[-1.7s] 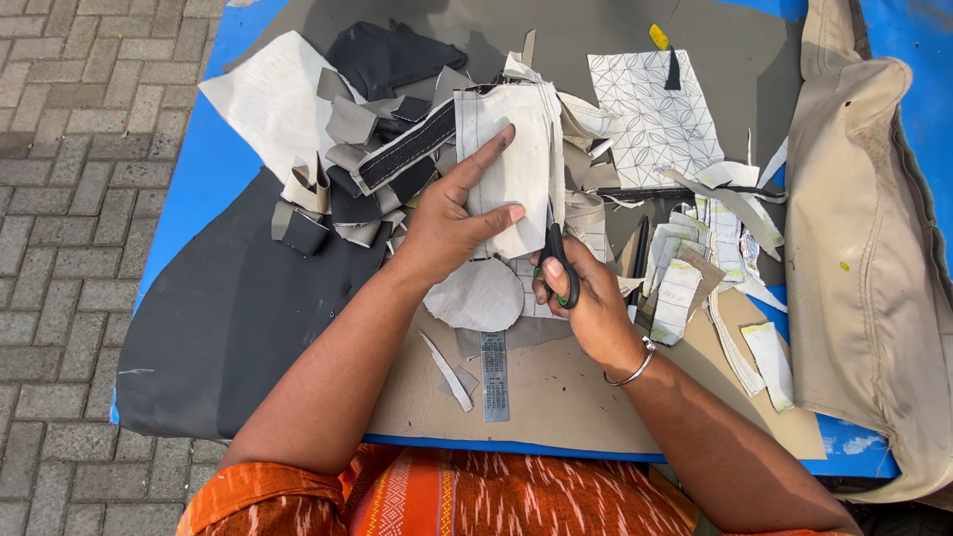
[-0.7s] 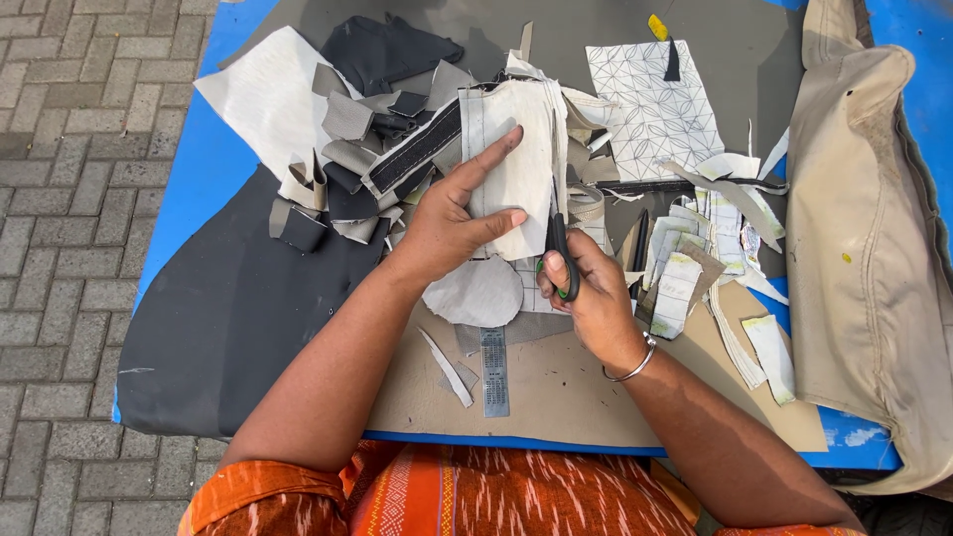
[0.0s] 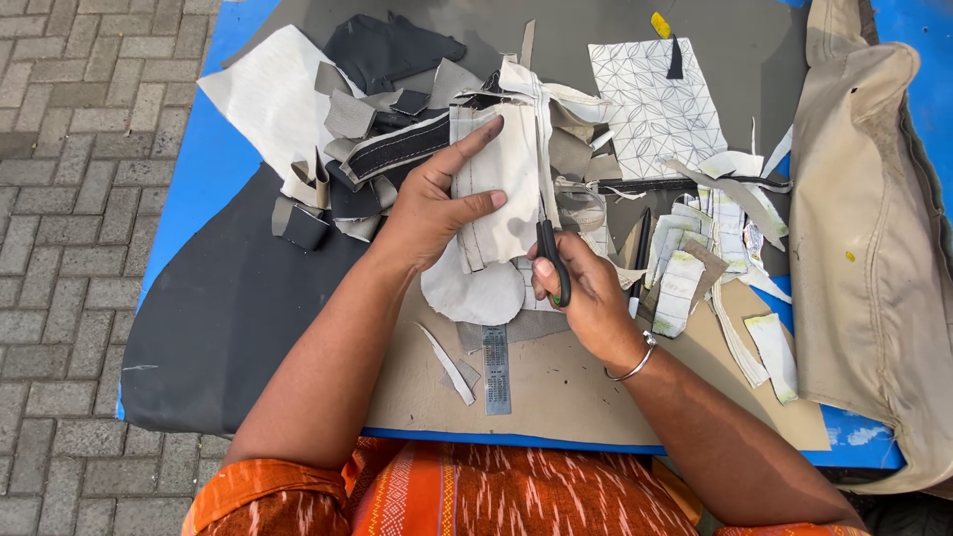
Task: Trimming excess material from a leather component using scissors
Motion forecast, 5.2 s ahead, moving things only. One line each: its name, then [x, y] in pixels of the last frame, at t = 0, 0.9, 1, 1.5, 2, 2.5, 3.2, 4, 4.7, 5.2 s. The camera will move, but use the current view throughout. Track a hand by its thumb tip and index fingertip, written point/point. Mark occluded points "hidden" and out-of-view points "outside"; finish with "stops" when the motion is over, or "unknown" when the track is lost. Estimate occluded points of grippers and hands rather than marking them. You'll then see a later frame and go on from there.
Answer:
black-handled scissors: [545, 226] [553, 223] [554, 221] [550, 222] [558, 218] [560, 217] [569, 211] [570, 210] [559, 238] [554, 241]
stitched off-white leather piece with black strap: [497, 180] [504, 182] [505, 183] [505, 187] [510, 190] [513, 191] [519, 195] [506, 210] [461, 241] [456, 250]
left hand: [504, 197]/[491, 122] [516, 203]/[501, 117] [516, 204]/[501, 119] [519, 200]/[505, 127] [524, 205]/[512, 131] [525, 207]/[513, 130] [535, 221]/[528, 142] [519, 226]/[522, 157] [476, 236]/[491, 195] [473, 244]/[490, 202]
right hand: [538, 259]/[532, 259] [549, 250]/[536, 252] [552, 248]/[537, 252] [546, 252]/[531, 252] [553, 244]/[537, 250] [556, 245]/[540, 250] [565, 238]/[545, 242] [564, 240]/[553, 243] [570, 280]/[562, 267] [569, 290]/[563, 275]

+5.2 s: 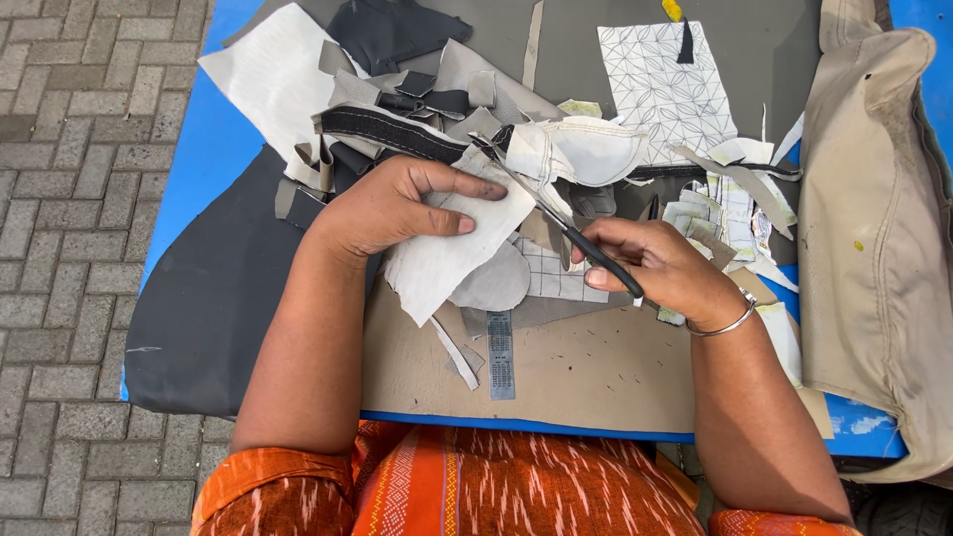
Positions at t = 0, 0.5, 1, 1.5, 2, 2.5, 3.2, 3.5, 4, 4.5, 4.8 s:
black-handled scissors: [563, 226] [564, 227] [563, 230] [560, 236] [551, 238] [545, 233] [571, 191] [545, 208] [536, 213] [527, 222] [526, 221]
stitched off-white leather piece with black strap: [463, 234] [461, 235] [459, 238] [462, 251] [466, 257] [462, 255] [512, 136] [470, 145] [465, 148] [450, 140] [438, 136]
left hand: [481, 228]/[498, 186] [476, 228]/[491, 188] [477, 234]/[496, 193] [484, 247]/[507, 207] [489, 251]/[511, 212] [484, 246]/[507, 211] [543, 192]/[542, 169] [539, 154]/[514, 144] [526, 160]/[500, 151] [514, 139]/[485, 134] [504, 123]/[477, 129]
right hand: [577, 276]/[571, 261] [580, 276]/[574, 261] [579, 280]/[571, 265] [573, 282]/[566, 269] [564, 279]/[557, 267] [557, 278]/[553, 270] [556, 228]/[548, 229] [538, 245]/[525, 241] [532, 253]/[516, 238] [529, 268]/[512, 257] [528, 270]/[513, 258]

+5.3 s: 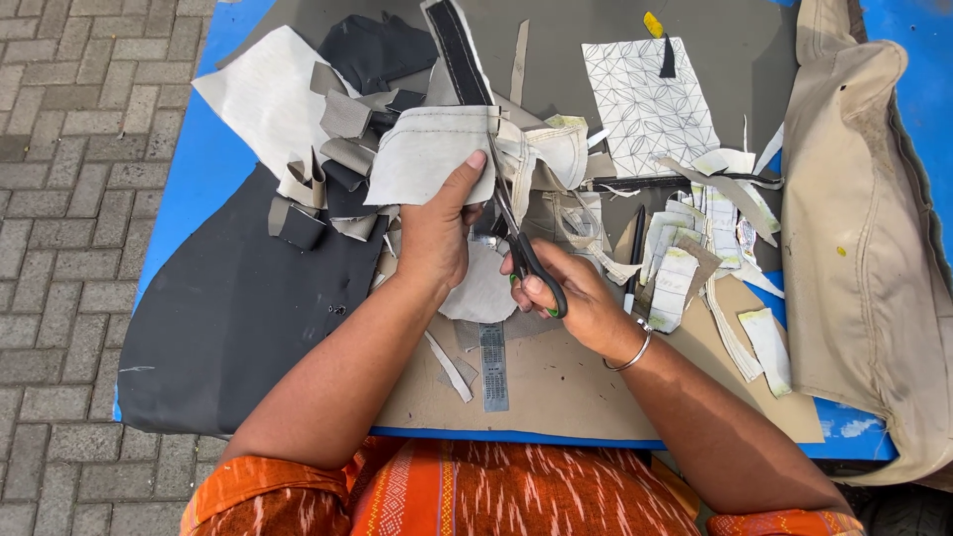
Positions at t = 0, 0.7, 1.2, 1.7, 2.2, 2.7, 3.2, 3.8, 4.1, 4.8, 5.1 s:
black-handled scissors: [515, 232] [526, 226] [521, 226] [523, 233] [528, 226] [535, 221] [531, 225] [538, 233] [544, 252] [531, 238] [529, 238]
stitched off-white leather piece with black strap: [435, 155] [449, 160] [444, 155] [414, 139] [455, 161] [466, 170] [431, 144] [413, 131] [406, 132] [443, 151] [448, 154]
left hand: [489, 145]/[464, 155] [504, 154]/[480, 153] [504, 156]/[479, 155] [451, 131]/[435, 139] [504, 159]/[480, 161] [513, 171]/[495, 175] [478, 150]/[459, 138] [469, 160]/[440, 134] [455, 158]/[428, 134] [498, 193]/[479, 160] [506, 202]/[489, 162]
right hand: [522, 279]/[507, 275] [522, 266]/[513, 257] [522, 268]/[513, 268] [536, 281]/[520, 275] [534, 266]/[511, 263] [531, 262]/[519, 260] [527, 264]/[520, 263] [545, 277]/[538, 275] [562, 297]/[556, 287] [541, 284]/[532, 279] [540, 283]/[527, 283]

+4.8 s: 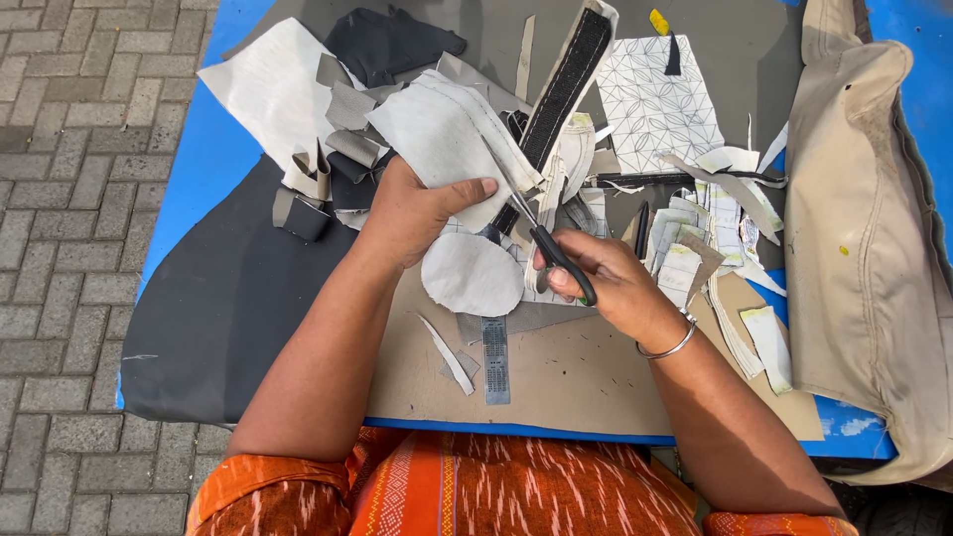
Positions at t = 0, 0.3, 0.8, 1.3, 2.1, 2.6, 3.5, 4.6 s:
stitched off-white leather piece with black strap: [450, 143] [455, 146] [451, 141] [458, 151] [467, 162] [468, 164] [462, 175] [478, 184]
left hand: [504, 185]/[486, 152] [512, 195]/[495, 155] [509, 201]/[490, 157] [513, 203]/[496, 159] [509, 189]/[491, 155] [508, 190]/[492, 156] [508, 205]/[495, 160] [498, 171]/[489, 162]
right hand: [546, 277]/[537, 272] [544, 276]/[531, 277] [536, 273]/[532, 276] [523, 278]/[522, 270] [528, 273]/[521, 274] [530, 273]/[518, 273] [519, 280]/[516, 277] [525, 275]/[517, 272]

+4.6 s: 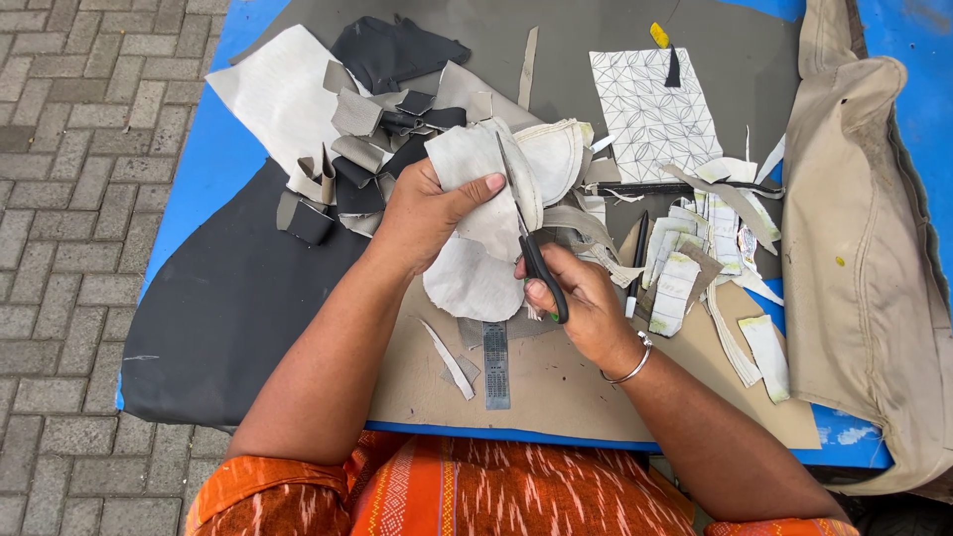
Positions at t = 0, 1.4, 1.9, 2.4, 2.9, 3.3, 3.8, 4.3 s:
stitched off-white leather piece with black strap: [482, 191] [489, 208] [492, 211] [495, 217] [500, 225] [499, 224] [503, 227] [499, 214]
left hand: [502, 178]/[493, 169] [499, 169]/[500, 172] [498, 168]/[504, 173] [497, 184]/[503, 184] [508, 198]/[513, 194] [506, 202]/[511, 193] [509, 214]/[515, 212] [503, 181]/[507, 196]

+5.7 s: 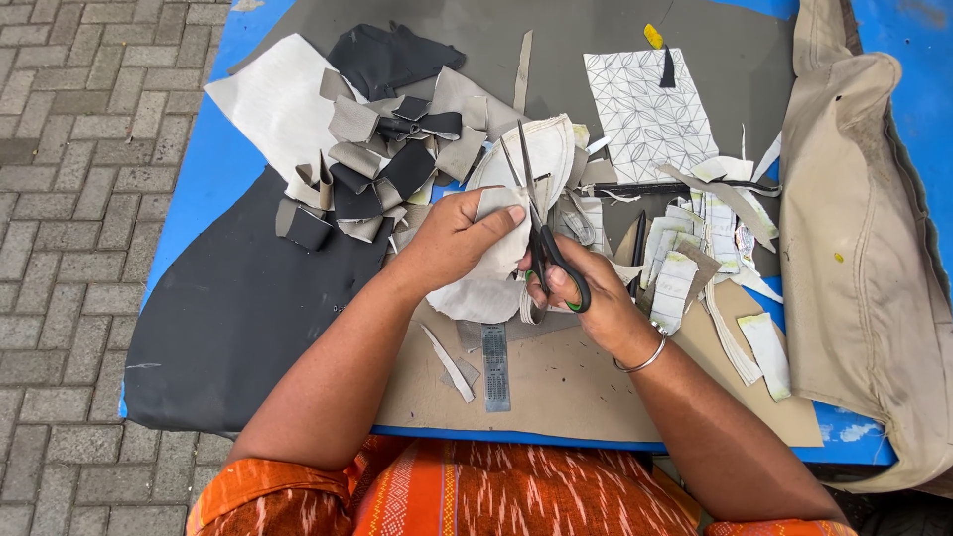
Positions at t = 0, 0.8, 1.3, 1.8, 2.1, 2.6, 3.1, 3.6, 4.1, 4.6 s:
black-handled scissors: [538, 228] [555, 238] [545, 249] [541, 251] [537, 253] [534, 255] [531, 255] [533, 252] [530, 251] [569, 205]
stitched off-white leather piece with black strap: [499, 231] [476, 234] [464, 242] [463, 245] [466, 248] [467, 254] [466, 257] [472, 251] [470, 252] [465, 236]
left hand: [519, 213]/[513, 234] [505, 203]/[497, 214] [499, 223]/[492, 225] [498, 228]/[495, 223] [504, 229]/[502, 231] [503, 236]/[504, 239] [502, 240]/[502, 241] [500, 228]/[502, 236] [499, 227]/[499, 238] [489, 209]/[495, 213]
right hand: [544, 268]/[526, 269] [563, 284]/[553, 268] [558, 297]/[553, 283] [553, 298]/[548, 281] [546, 299]/[540, 283] [549, 303]/[540, 289] [546, 305]/[541, 293] [549, 298]/[538, 293] [544, 302]/[537, 293] [553, 253]/[548, 228]

